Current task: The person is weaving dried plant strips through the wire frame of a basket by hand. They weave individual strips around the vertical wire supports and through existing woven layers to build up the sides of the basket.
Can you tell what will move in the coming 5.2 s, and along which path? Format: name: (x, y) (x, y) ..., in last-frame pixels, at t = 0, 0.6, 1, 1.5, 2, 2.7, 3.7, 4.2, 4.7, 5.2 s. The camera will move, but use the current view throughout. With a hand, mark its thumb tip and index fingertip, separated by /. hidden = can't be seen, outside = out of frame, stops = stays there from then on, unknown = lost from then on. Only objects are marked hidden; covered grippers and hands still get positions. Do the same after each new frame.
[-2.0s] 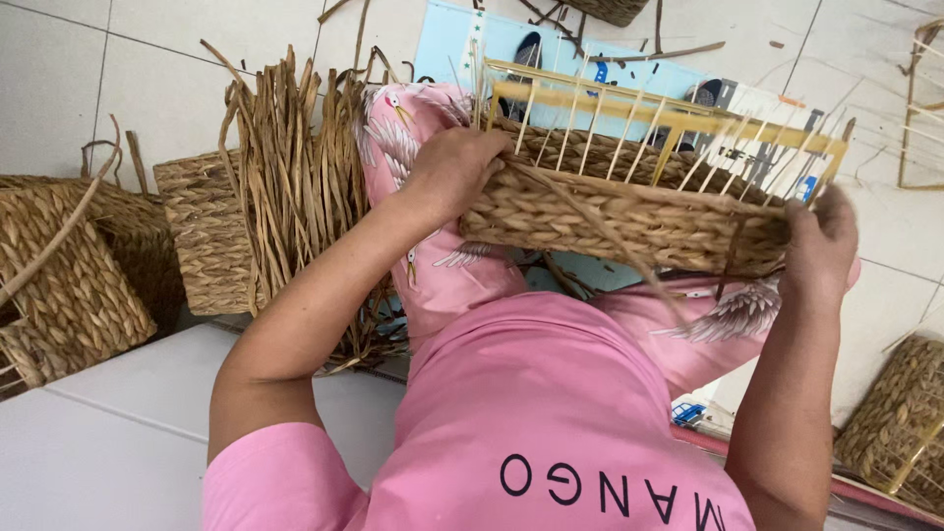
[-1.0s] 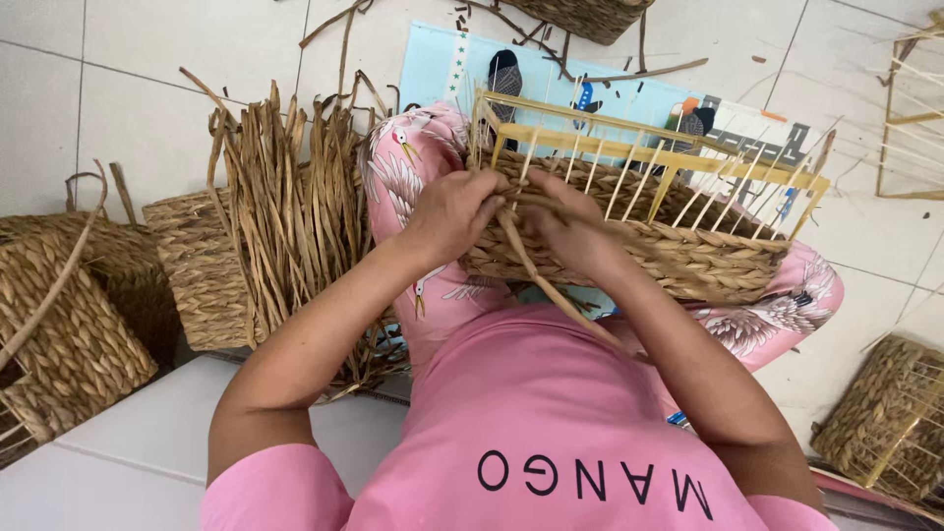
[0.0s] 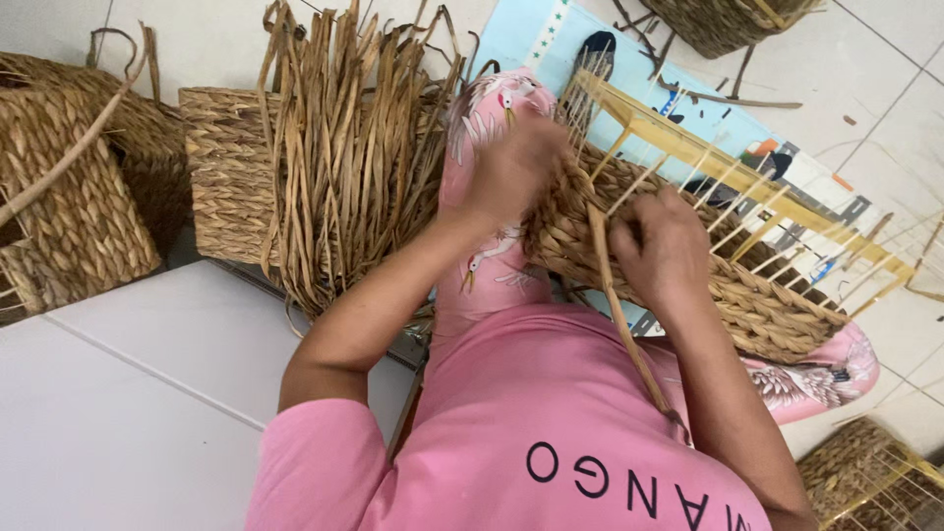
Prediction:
partly woven basket with yellow wire frame: (701, 236) (697, 220) (702, 225) (698, 226) (725, 240) (734, 249) (736, 256) (729, 253) (721, 252) (718, 247)
dried plant strip with dark tip: (622, 324) (622, 324) (622, 324) (622, 324) (622, 324) (636, 346) (610, 299) (746, 224) (760, 253) (766, 260)
long dried plant strip: hidden (352, 158) (386, 153) (580, 183) (722, 257) (752, 294) (759, 287) (779, 309) (753, 347) (798, 287)
left hand: (546, 154)/(563, 136) (361, 188)/(353, 190) (398, 171)/(396, 173) (514, 141)/(515, 135) (591, 178)/(595, 161) (604, 196)/(608, 178) (609, 204)/(617, 202) (618, 199)/(618, 191) (604, 207)/(610, 206) (627, 207)/(635, 204)
right hand: (621, 227)/(632, 223) (655, 235)/(665, 227) (659, 234)/(666, 228) (710, 278)/(710, 267) (882, 346)/(922, 328) (639, 239)/(651, 234) (630, 291)/(642, 274) (653, 215)/(650, 183) (691, 239)/(704, 213) (666, 268)/(676, 252)

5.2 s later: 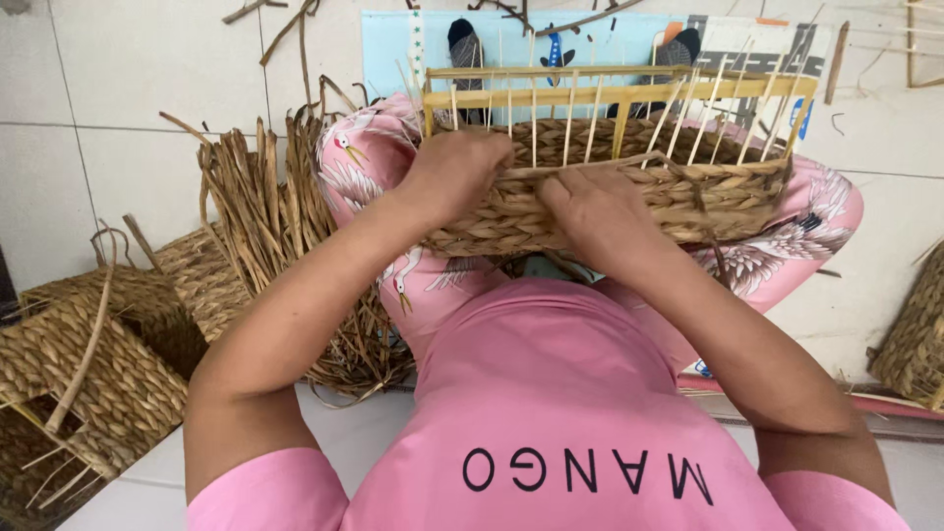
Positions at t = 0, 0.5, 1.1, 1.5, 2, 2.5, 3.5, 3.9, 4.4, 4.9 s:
partly woven basket with yellow wire frame: (608, 165) (607, 170) (607, 165) (606, 162) (604, 161) (601, 158) (571, 153) stops
dried plant strip with dark tip: (649, 156) (664, 107) (573, 277) (581, 273) (594, 263) (566, 241) (625, 131) (659, 168) (660, 144) (568, 212)
long dried plant strip: (683, 169) (687, 78) (670, 162) (677, 172) (653, 191) (690, 192) (619, 237) (595, 253) (634, 180) (683, 91)
left hand: (496, 173)/(503, 167) (507, 179)/(503, 166) (505, 176)/(508, 160) (510, 162)/(504, 161) (516, 174)/(521, 163) (520, 161)/(523, 154) (498, 158)/(500, 148) (499, 156)/(497, 156) (517, 168)/(519, 153) (517, 161)/(513, 149)
right hand: (556, 211)/(555, 193) (535, 188)/(531, 175) (547, 197)/(537, 186) (574, 190)/(588, 190) (655, 180)/(650, 164) (550, 237)/(560, 222) (544, 186)/(530, 186) (554, 172)/(553, 163) (568, 179)/(573, 170) (551, 150)/(544, 141)

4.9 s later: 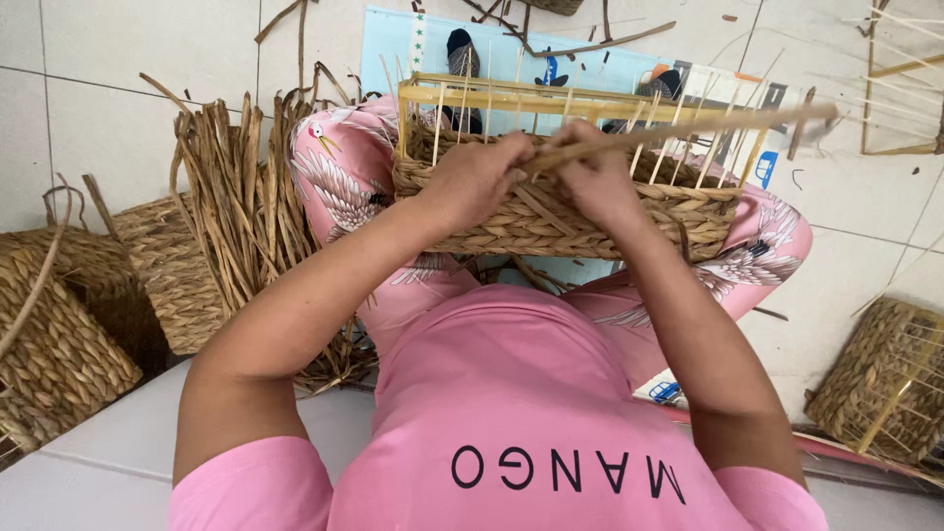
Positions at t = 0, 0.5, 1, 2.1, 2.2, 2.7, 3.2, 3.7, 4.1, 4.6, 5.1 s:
dried plant strip with dark tip: (568, 226) (554, 221) hidden hidden hidden hidden hidden (607, 213) (611, 225) (621, 234) (622, 237)
long dried plant strip: (686, 125) (716, 205) (708, 229) (614, 277) (614, 277) (627, 272) (733, 120) (585, 91) (544, 93) (561, 122) (524, 138)
left hand: (524, 170)/(521, 159) (531, 170)/(525, 173) (546, 183)/(555, 168) (539, 179)/(551, 176) (538, 178)/(548, 177) (561, 164)/(566, 154) (579, 174)/(574, 168) (556, 173)/(563, 159) (565, 172)/(564, 177) (562, 171)/(563, 171) (556, 172)/(562, 169)
right hand: (554, 165)/(548, 155) (589, 187)/(597, 169) (585, 214)/(592, 196) (595, 187)/(600, 160) (595, 186)/(601, 167) (592, 198)/(610, 200) (594, 182)/(603, 180) (601, 136)/(607, 137) (616, 162)/(616, 162) (648, 174)/(658, 164) (671, 169)/(678, 154)

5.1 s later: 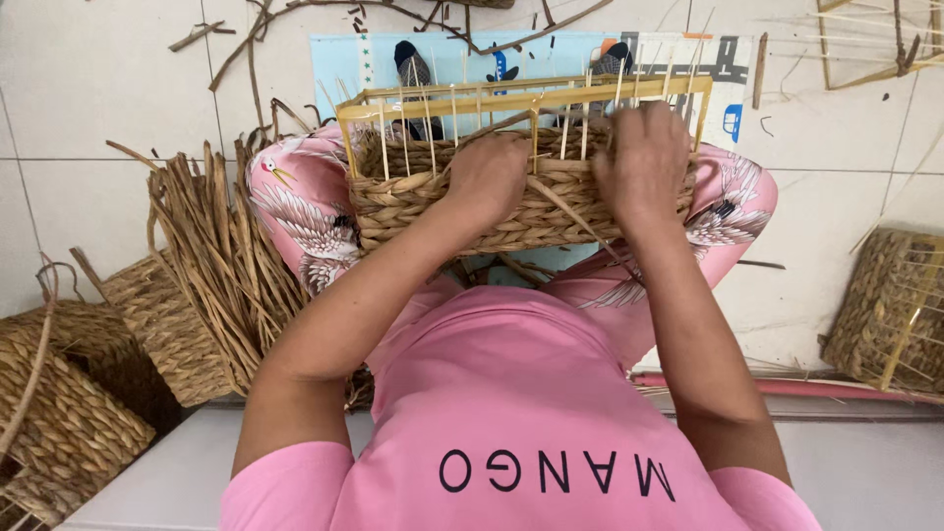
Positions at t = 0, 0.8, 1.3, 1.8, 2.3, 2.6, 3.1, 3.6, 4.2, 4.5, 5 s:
partly woven basket with yellow wire frame: (522, 168) (539, 174) (542, 174) (548, 176) (532, 182) (517, 179) (512, 182) (515, 175) (517, 171) (501, 175) (430, 192)
dried plant strip with dark tip: (583, 224) (594, 269) (593, 249) (631, 158) (645, 185) (652, 200) hidden hidden hidden hidden hidden
long dried plant strip: (472, 140) (738, 202) (749, 173) (766, 182) (649, 219) (596, 236) (609, 220) (621, 221) (623, 216) (608, 216) (645, 239)
long tan dried plant strip: hidden hidden hidden hidden hidden hidden hidden hidden hidden (221, 242) (452, 216)
left hand: (510, 169)/(516, 164) (516, 172)/(519, 154) (553, 167)/(558, 164) (560, 178)/(561, 176) (555, 194)/(558, 181) (546, 196)/(553, 191) (478, 171)/(480, 153) (218, 256)/(212, 259) (226, 246)/(219, 241) (227, 231)/(219, 226) (393, 212)/(396, 195)
right hand: (624, 147)/(628, 131) (732, 200)/(723, 188) (597, 249)/(621, 222) (595, 206)/(601, 208) (571, 223)/(571, 221) (606, 200)/(609, 184) (601, 208)/(638, 218) (646, 205)/(658, 212) (636, 211)/(647, 215) (610, 201)/(622, 211) (502, 243)/(497, 240)

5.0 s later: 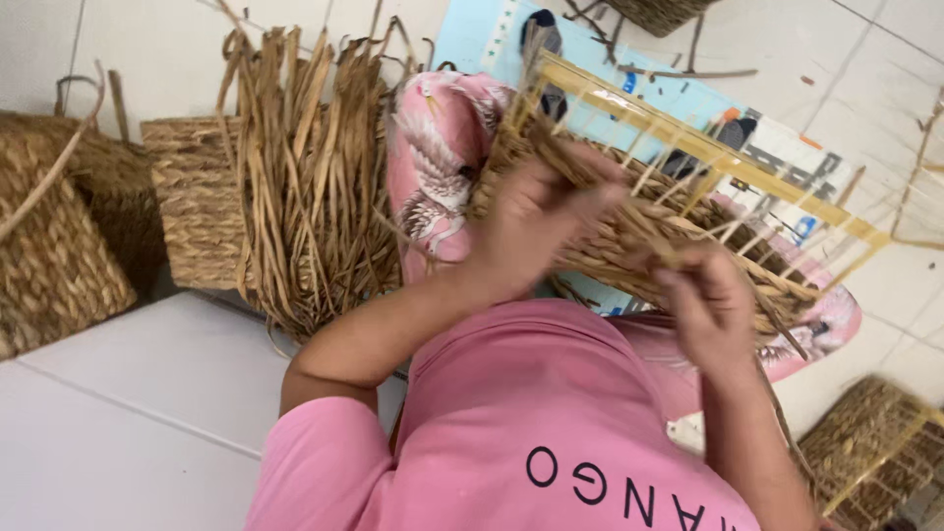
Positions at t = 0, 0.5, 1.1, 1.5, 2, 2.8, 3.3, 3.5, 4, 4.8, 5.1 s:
partly woven basket with yellow wire frame: (664, 199) (698, 213) (679, 207) (673, 207) (673, 207) (669, 201) (679, 202) (665, 197) stops
long dried plant strip: (749, 317) (780, 356) hidden hidden hidden hidden hidden hidden hidden hidden hidden
long tan dried plant strip: (642, 229) (815, 307) (827, 330) (823, 297) (850, 310) (869, 329) (925, 328) (916, 299) (920, 253) (803, 307) (867, 318)
left hand: (612, 203)/(617, 187) (697, 242)/(696, 237) (696, 217)/(706, 211) (679, 237)/(691, 241) (703, 240)/(717, 228) (704, 226)/(716, 222) (737, 224)/(749, 219) (727, 244)/(729, 230) (739, 238)/(731, 229) (729, 232)/(729, 227) (739, 243)/(762, 237)
right hand: (658, 272)/(657, 267) (908, 368)/outside (734, 268)/(746, 259) (701, 237)/(710, 230) (737, 270)/(750, 265) (754, 264)/(760, 247) (770, 287)/(796, 278) (755, 287)/(769, 274) (766, 242)/(761, 226) (762, 273)/(785, 272) (752, 300)/(780, 296)

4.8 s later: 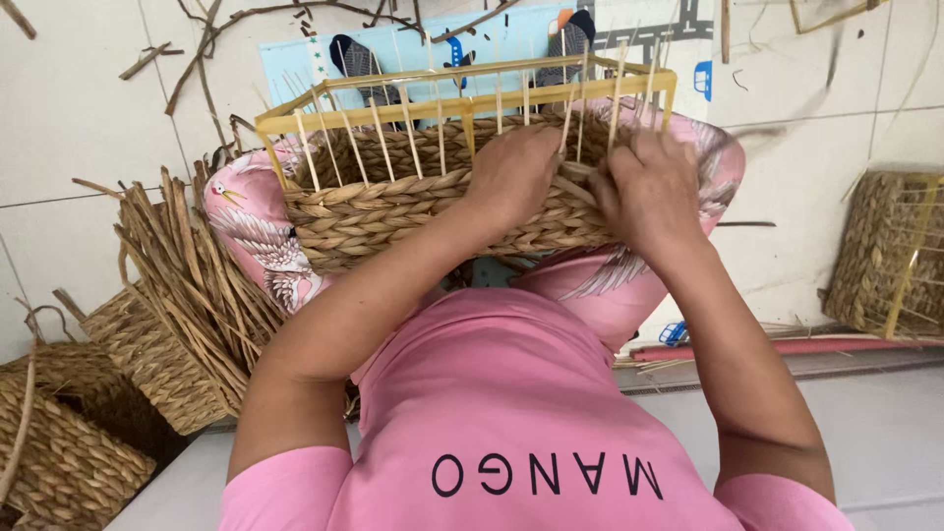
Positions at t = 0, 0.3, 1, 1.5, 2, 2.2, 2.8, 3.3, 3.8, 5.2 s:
partly woven basket with yellow wire frame: (469, 165) (467, 165) (471, 163) (465, 165) (468, 166) (465, 166) (468, 163) (467, 160) (465, 163) (528, 158)
long tan dried plant strip: (649, 192) (702, 173) (700, 101) (730, 162) (722, 188) (652, 185) (707, 100) (663, 168) (741, 94) hidden
left hand: (552, 158)/(549, 154) (561, 165)/(573, 150) (571, 161)/(569, 148) (564, 164)/(566, 163) (594, 179)/(604, 156) (601, 162)/(599, 154) (603, 159)/(602, 157) (606, 150)/(612, 142) (620, 154)/(613, 145) (193, 147)/(175, 142)
right hand: (595, 182)/(609, 170) (602, 210)/(620, 194) (590, 150)/(582, 142) (635, 171)/(647, 161) (642, 179)/(655, 172) (649, 166)/(660, 141) (645, 168)/(623, 178) (646, 188)/(658, 169) (649, 157)/(656, 153) (724, 159)/(733, 134)

